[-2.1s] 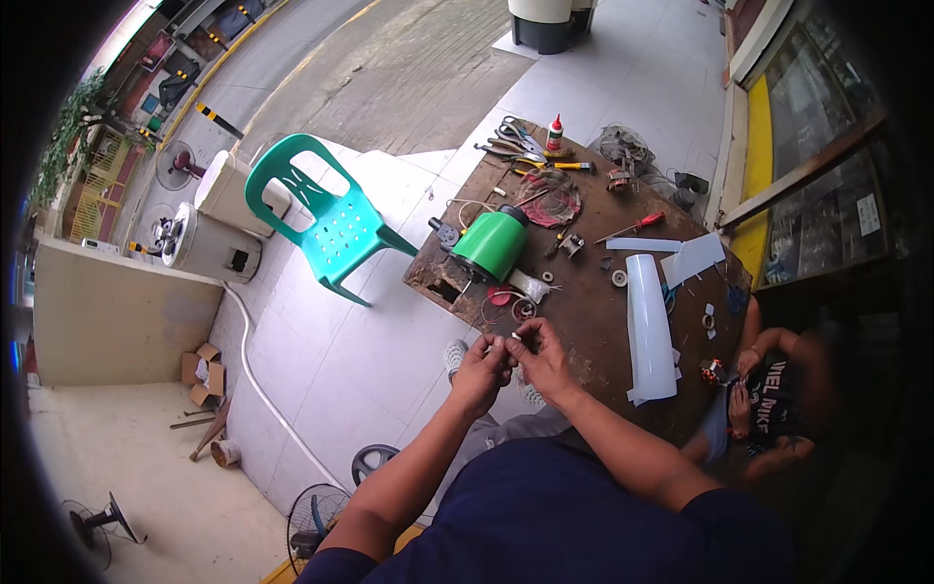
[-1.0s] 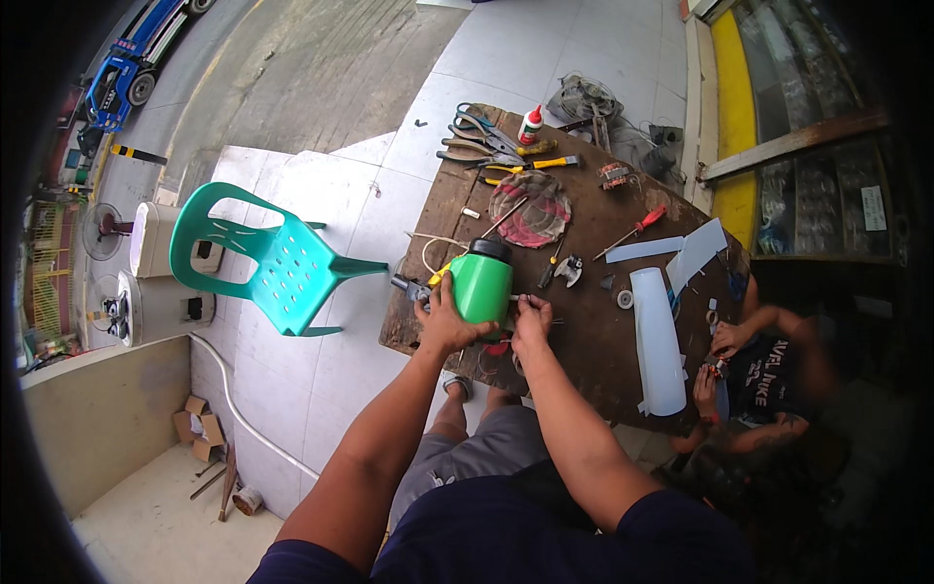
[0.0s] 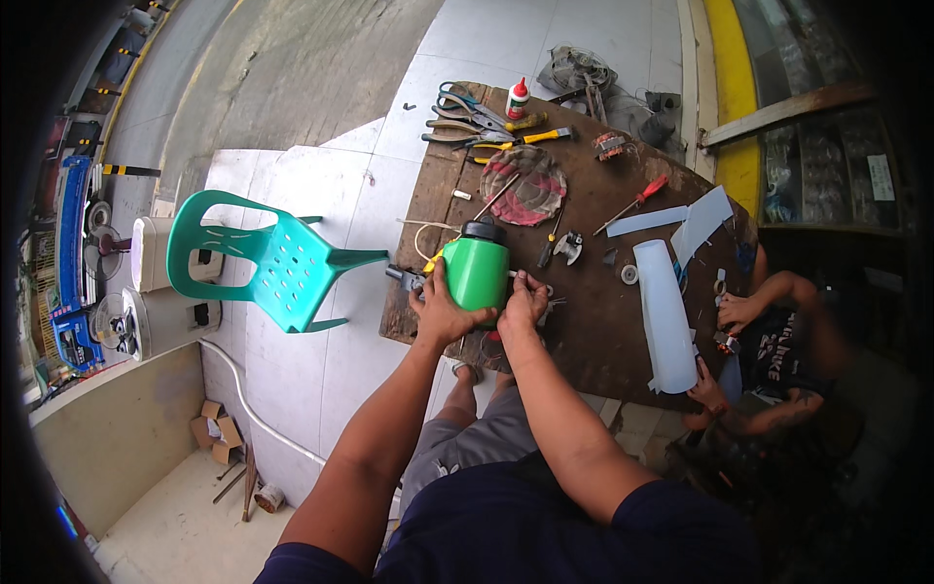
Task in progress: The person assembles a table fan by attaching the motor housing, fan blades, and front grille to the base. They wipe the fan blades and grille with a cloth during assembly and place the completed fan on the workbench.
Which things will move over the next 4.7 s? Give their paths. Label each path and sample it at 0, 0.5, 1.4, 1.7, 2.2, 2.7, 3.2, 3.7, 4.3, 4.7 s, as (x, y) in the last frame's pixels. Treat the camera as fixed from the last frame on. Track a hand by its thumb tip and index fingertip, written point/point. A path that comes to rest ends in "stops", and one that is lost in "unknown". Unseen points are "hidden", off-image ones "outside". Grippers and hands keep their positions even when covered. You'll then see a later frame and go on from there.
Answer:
right hand: (521, 271)/(526, 276) (513, 267)/(519, 271) (524, 269)/(514, 278) (525, 272)/(515, 279) (521, 264)/(521, 272) (519, 268)/(503, 264) stops

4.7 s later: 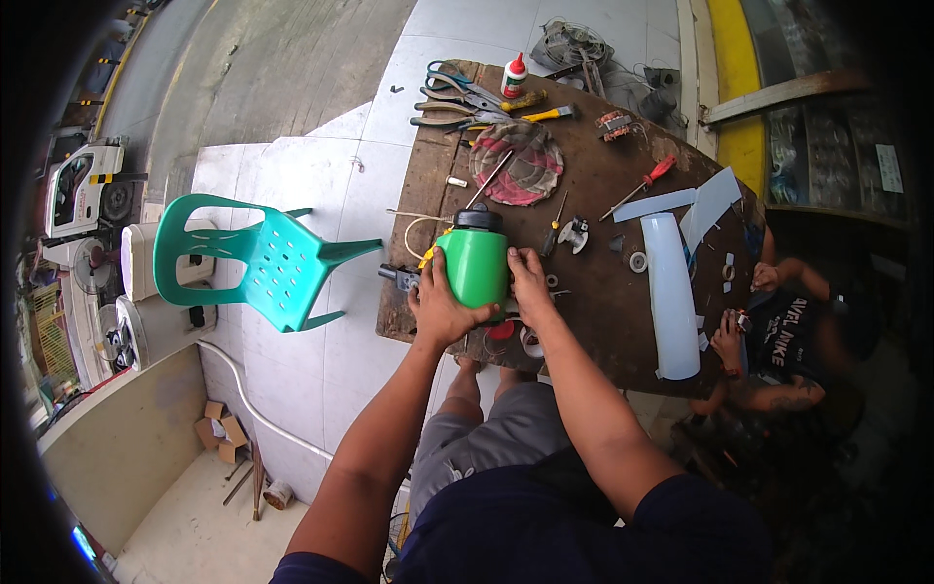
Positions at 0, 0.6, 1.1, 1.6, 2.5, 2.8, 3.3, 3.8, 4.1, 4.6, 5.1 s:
left hand: (492, 312)/(431, 249) (493, 313)/(431, 252) (494, 313)/(433, 253) (501, 312)/(441, 254) (377, 344)/(389, 321) (409, 331)/(424, 324) (410, 335)/(413, 324) (403, 335)/(410, 326) (407, 338)/(412, 327) stops
right hand: (511, 248)/(509, 256) (525, 255)/(517, 260) (514, 248)/(511, 259) (531, 251)/(529, 267) (466, 426)/(470, 424) (463, 364)/(465, 361) (527, 292)/(530, 287) (528, 274)/(531, 267) (527, 272)/(529, 266) (524, 267)/(527, 261) (553, 302)/(559, 299)

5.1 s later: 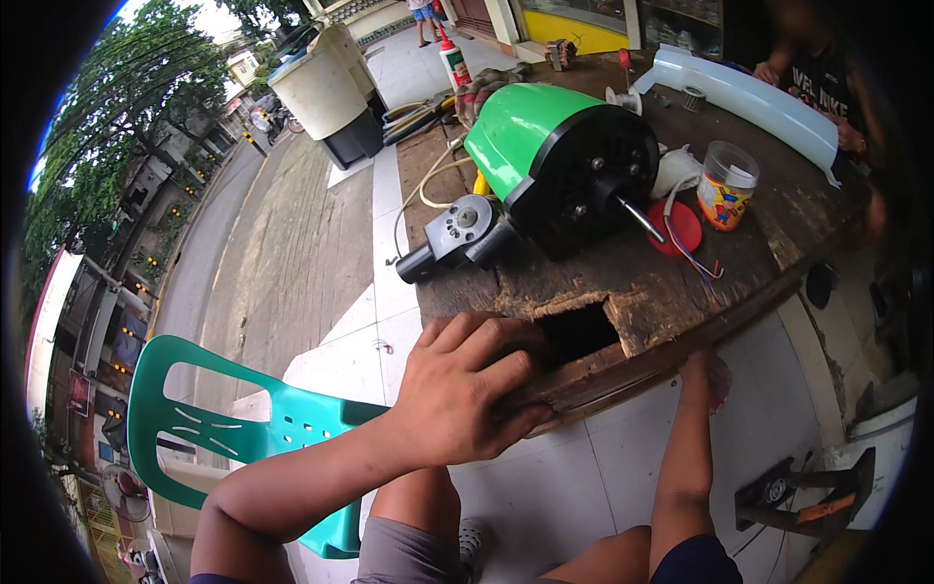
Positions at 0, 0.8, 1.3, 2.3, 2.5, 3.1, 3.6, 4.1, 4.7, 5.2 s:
green fan motor housing: (558, 161) (558, 161) (558, 161) (558, 161) (558, 161) (558, 161) (543, 113) (581, 247) (556, 187) (556, 187)
black wire rear grille with open hub: hidden (729, 423) (723, 533) hidden hidden (260, 9) (258, 36) outside (627, 58) (630, 85)
black wire front grille with green center cap: hidden (716, 431) (712, 540) hidden hidden (264, 21) (254, 25) outside (629, 72) (627, 105)
teal three-blade fan propeller: hidden (759, 371) (795, 469) hidden hidden outside outside outside (613, 1) (609, 21)
black plastic ring nut: hidden (691, 364) (696, 457) (524, 487) (322, 299) (136, 115) (157, 102) (346, 28) (524, 65) (533, 92)
left hand: (530, 410)/(532, 368) (537, 399)/(533, 357) (526, 396)/(532, 347) (192, 572)/(330, 496) (147, 514)/(254, 393) (57, 277)/(126, 225) (101, 163)/(137, 145) (265, 53)/(317, 59) (465, 98)/(495, 97) (474, 132)/(499, 140)
right hand: (692, 334)/(694, 331) (727, 532)/(754, 509) outside unknown

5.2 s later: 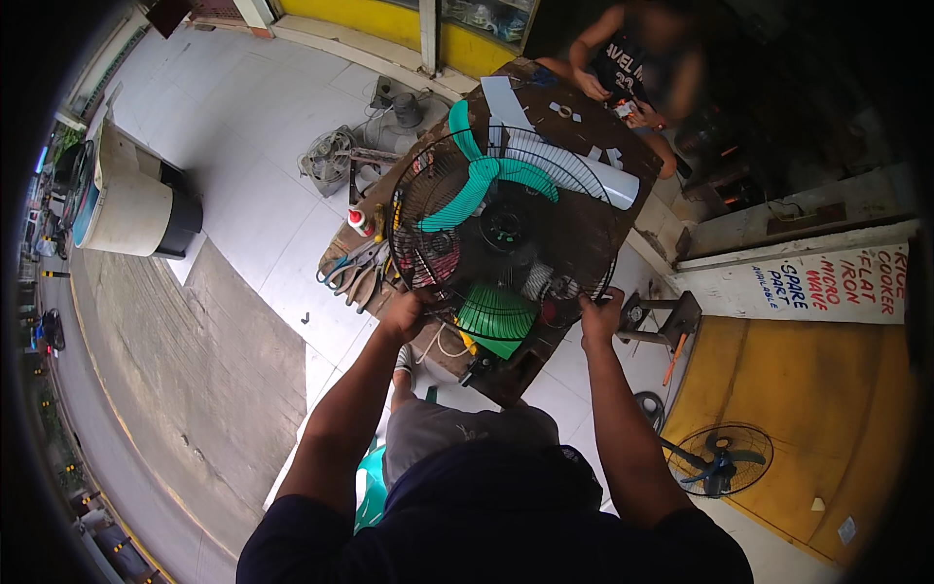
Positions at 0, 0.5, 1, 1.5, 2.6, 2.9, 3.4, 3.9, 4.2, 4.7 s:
black wire rear grille with open hub: (505, 228) (516, 220) (522, 218) (554, 231) (611, 227) (490, 207) (257, 244) (199, 324) (162, 346) (223, 322)
gray and pink cloth: (429, 257) (429, 262) (411, 261) (369, 271) (629, 204) (403, 226) (354, 282) (234, 424) (183, 429) (178, 301)
left hand: (431, 296)/(437, 284) (391, 267)/(388, 267) (390, 269)/(391, 262) (356, 277)/(363, 270) (649, 258)/(657, 218) (408, 225)/(411, 207) (346, 308)/(355, 290) (204, 455)/(209, 420) (205, 435)/(183, 426) (173, 322)/(143, 282)
right hand: (582, 293)/(603, 289) (602, 286)/(618, 276) (612, 280)/(638, 266) (650, 285)/(676, 252) (696, 354)/(758, 253) (659, 320)/(691, 208) (369, 217)/(360, 123) (290, 255)/(278, 193) (231, 287)/(225, 271) (206, 294)/(200, 321)

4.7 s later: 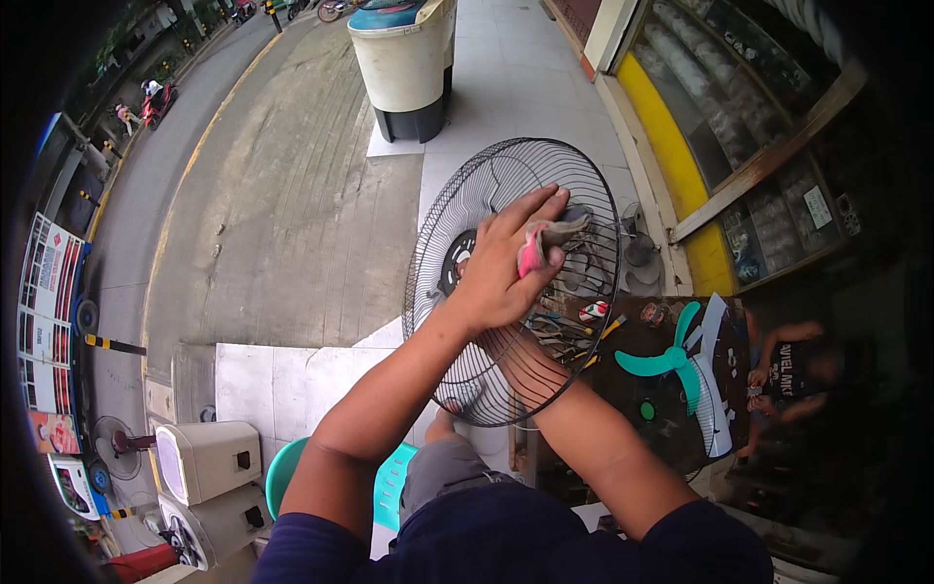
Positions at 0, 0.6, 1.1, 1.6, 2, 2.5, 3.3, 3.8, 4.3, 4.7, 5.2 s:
black wire rear grille with open hub: (496, 273) (541, 249) (546, 252) (565, 261) (577, 259) (608, 249) (585, 286) (576, 288) (576, 271) (553, 299) (578, 265)
gray and pink cloth: (546, 242) (503, 367) (553, 311) (489, 243) (550, 313) (549, 235) (575, 290) (553, 286) (608, 286) (526, 145) (511, 327)
left hand: (557, 263)/(560, 200) (504, 411)/(527, 378) (580, 334)/(586, 281) (490, 243)/(498, 256) (573, 357)/(566, 306) (575, 286)/(568, 265) (575, 307)/(573, 281) (563, 298)/(553, 275) (637, 333)/(644, 271) (539, 160)/(539, 152) (513, 361)/(518, 333)
right hand: (514, 243)/(473, 244) (571, 229)/(532, 234) (584, 237)/(549, 231) (584, 242)/(551, 234) (603, 241)/(569, 236) (630, 227)/(588, 219) (613, 270)/(574, 256) (589, 259)/(563, 248) (584, 288)/(539, 283) (605, 299)/(534, 277) (614, 246)/(572, 243)

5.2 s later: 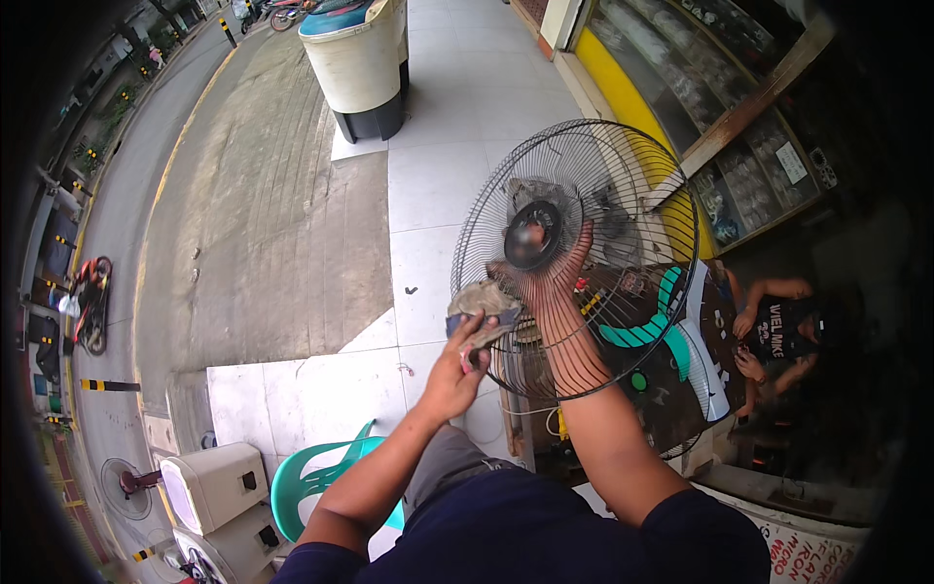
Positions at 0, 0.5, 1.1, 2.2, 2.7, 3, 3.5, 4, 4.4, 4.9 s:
black wire rear grille with open hub: (547, 244) (491, 206) (496, 265) (560, 243) (752, 416) (694, 555) (670, 532) (663, 528) stops
gray and pink cloth: (486, 314) (416, 315) (319, 272) (643, 307) (589, 308) (634, 389) (598, 504) (594, 508) (594, 506) (614, 484)
left hand: (491, 348)/(494, 319) (395, 338)/(393, 300) (315, 261)/(312, 266) (637, 326)/(630, 308) (604, 230)/(619, 258) (672, 342)/(660, 348) (620, 498)/(591, 487) (613, 502)/(592, 487) (611, 501)/(596, 484) (626, 464)/(610, 458)
right hand: (582, 220)/(539, 222) (434, 250)/(486, 214) (630, 344)/(617, 269) (645, 353)/(639, 301) (703, 531)/(730, 503) (631, 575)/(636, 571) (628, 534)/(622, 537) (617, 532)/(614, 528) (616, 538)/(610, 532) (649, 520)/(654, 521)

